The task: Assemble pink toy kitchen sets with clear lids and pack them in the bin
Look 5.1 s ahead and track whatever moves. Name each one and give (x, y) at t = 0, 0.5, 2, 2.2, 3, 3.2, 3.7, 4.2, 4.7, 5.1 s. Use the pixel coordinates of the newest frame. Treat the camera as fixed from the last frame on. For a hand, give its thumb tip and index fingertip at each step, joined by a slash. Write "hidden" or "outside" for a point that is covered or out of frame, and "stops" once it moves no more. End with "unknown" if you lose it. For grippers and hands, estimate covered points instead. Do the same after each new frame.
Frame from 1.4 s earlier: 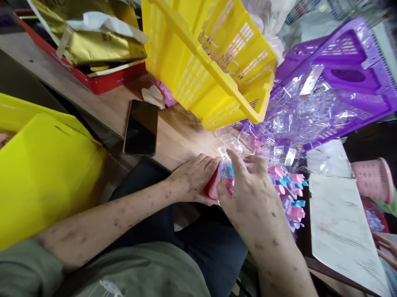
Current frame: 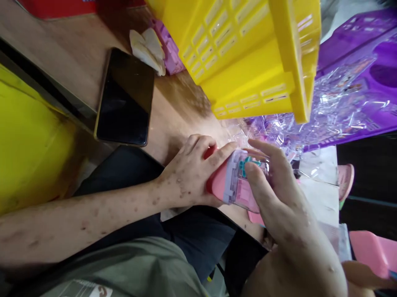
pink toy kitchen set: (230, 177) (225, 174) (250, 206) (254, 214) (201, 144) (190, 135) (188, 134) (192, 129) (198, 122) (198, 122)
clear plastic lid: (250, 179) (244, 172) (298, 217) (305, 223) (210, 137) (199, 125) (196, 128) (202, 121) (212, 112) (212, 112)
pink toy kitchen set: hidden hidden hidden hidden (296, 234) (296, 234) (296, 234) (295, 231) (276, 230) (338, 265)
clear plastic lid: hidden hidden hidden hidden hidden hidden hidden hidden (262, 156) outside
left hand: (227, 201)/(235, 144) (218, 196)/(230, 145) unknown
right hand: (245, 163)/(248, 141) (229, 165)/(237, 141) unknown

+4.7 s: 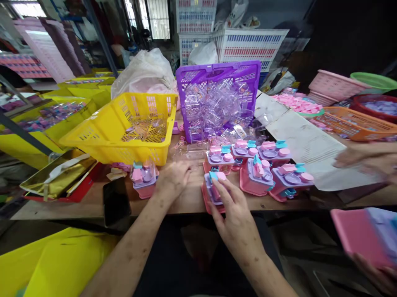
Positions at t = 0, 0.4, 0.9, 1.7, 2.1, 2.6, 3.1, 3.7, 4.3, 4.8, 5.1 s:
pink toy kitchen set: (214, 191) (180, 187) (183, 186) (186, 182) (185, 183) (181, 182) (185, 182) (191, 181) (195, 182) stops
clear plastic lid: (186, 161) (165, 161) (206, 184) (188, 176) (186, 176) (187, 176) (185, 175) (192, 174) (197, 173) stops
left hand: (188, 169)/(190, 172) (152, 159)/(160, 160) (184, 189)/(174, 167) (202, 205)/(180, 168) (201, 206)/(181, 169) (186, 193)/(180, 168) (179, 179)/(183, 171) (181, 179)/(185, 172) (180, 180)/(186, 171) (201, 204)/(186, 171) (201, 204)/(186, 171)
right hand: (212, 199)/(209, 177) (183, 190)/(197, 152) (190, 198)/(195, 161) (175, 181)/(174, 164) (175, 182)/(174, 164) (175, 181)/(174, 164) (174, 182)/(172, 166) (181, 181)/(178, 167) (186, 183)/(183, 165) (189, 183)/(187, 166) (186, 185)/(187, 166)

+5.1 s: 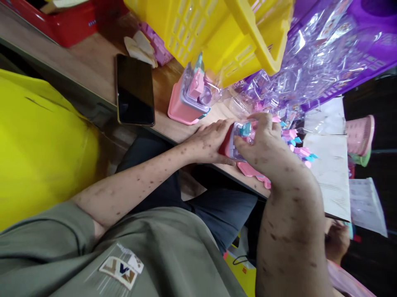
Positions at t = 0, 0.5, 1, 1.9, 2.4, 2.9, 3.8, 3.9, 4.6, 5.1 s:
pink toy kitchen set: (238, 140) (239, 144) (236, 123) (228, 117) stops
clear plastic lid: (247, 137) (249, 142) (247, 116) (241, 110) stops
pink toy kitchen set: hidden hidden hidden (270, 165) (254, 165) (256, 166) (256, 164) stops
left hand: (232, 165)/(237, 125) (232, 166)/(239, 122) (227, 140)/(234, 99) (245, 182)/(262, 144) (242, 187)/(257, 145) (243, 185)/(262, 147) (252, 188)/(258, 145) (250, 188)/(258, 145) (252, 188)/(259, 144) (259, 187)/(257, 145)
right hand: (232, 140)/(244, 121) (244, 100)/(234, 112) (268, 114)/(273, 96) (305, 157)/(304, 143) (252, 62)/(248, 65) unknown

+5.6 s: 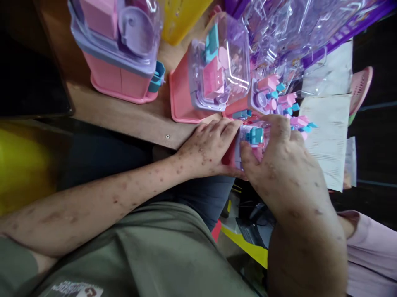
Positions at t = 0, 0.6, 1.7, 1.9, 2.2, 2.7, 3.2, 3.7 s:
pink toy kitchen set: (245, 148) (248, 149) (248, 150) (248, 151) (247, 150) (274, 178) (266, 207) (234, 131)
clear plastic lid: (256, 144) (261, 151) (266, 150) (266, 150) (262, 147) (313, 182) (303, 222) (253, 123)
left hand: (243, 175)/(243, 124) (247, 180)/(243, 126) (247, 177)/(247, 126) (248, 179)/(247, 125) (247, 183)/(250, 122) (260, 200)/(308, 131) (250, 230)/(310, 179) (219, 152)/(233, 112)
right hand: (242, 144)/(258, 119) (257, 150)/(241, 125) (299, 125)/(285, 88) unknown

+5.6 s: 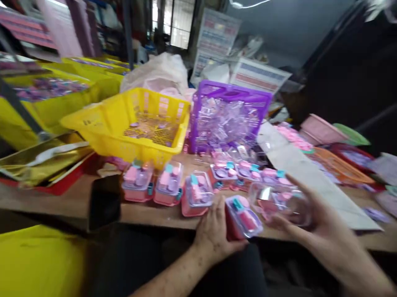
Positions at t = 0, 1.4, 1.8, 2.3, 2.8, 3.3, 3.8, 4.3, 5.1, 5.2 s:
clear plastic lid: (280, 204) (257, 215) (247, 210) (247, 210) (248, 211) (249, 212) (247, 212) (244, 213) stops
left hand: (247, 246)/(225, 198) (249, 243)/(229, 199) (251, 242)/(228, 199) (246, 240)/(229, 199) (247, 241)/(229, 199) (248, 241)/(230, 200) (249, 242)/(230, 199) (250, 241)/(232, 198) stops
right hand: (268, 218)/(278, 186) (249, 217)/(243, 192) (241, 213)/(238, 192) (239, 213)/(240, 193) (237, 212)/(236, 195) (238, 212)/(236, 193) (235, 210)/(236, 194) (235, 217)/(235, 194) (242, 224)/(228, 196) (241, 224)/(228, 196)

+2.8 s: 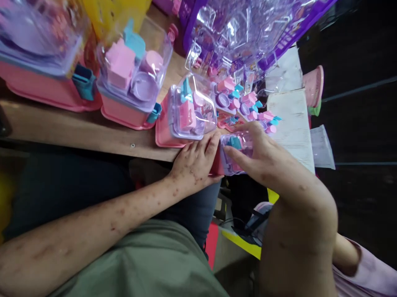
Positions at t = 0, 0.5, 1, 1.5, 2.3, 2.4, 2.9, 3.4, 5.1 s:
pink toy kitchen set: (230, 154) (228, 155) (229, 155) (229, 156) (228, 155) (227, 155) (228, 155) (228, 155) (293, 239)
clear plastic lid: (240, 151) (238, 152) (237, 151) (239, 153) (236, 153) (235, 153) (235, 153) (242, 154) (328, 247)
left hand: (218, 174)/(218, 134) (218, 174)/(217, 135) (219, 174)/(217, 135) (222, 175)/(222, 134) (220, 175)/(223, 136) (220, 174)/(223, 137) (220, 174)/(222, 136) (220, 175)/(223, 134) (280, 261)/(278, 188)
right hand: (227, 151)/(231, 131) (225, 150)/(230, 128) (223, 148)/(230, 129) (225, 156)/(233, 130) (228, 163)/(226, 130) (227, 163)/(225, 130) (225, 161)/(225, 130) (250, 145)/(239, 123) (335, 254)/(268, 197)

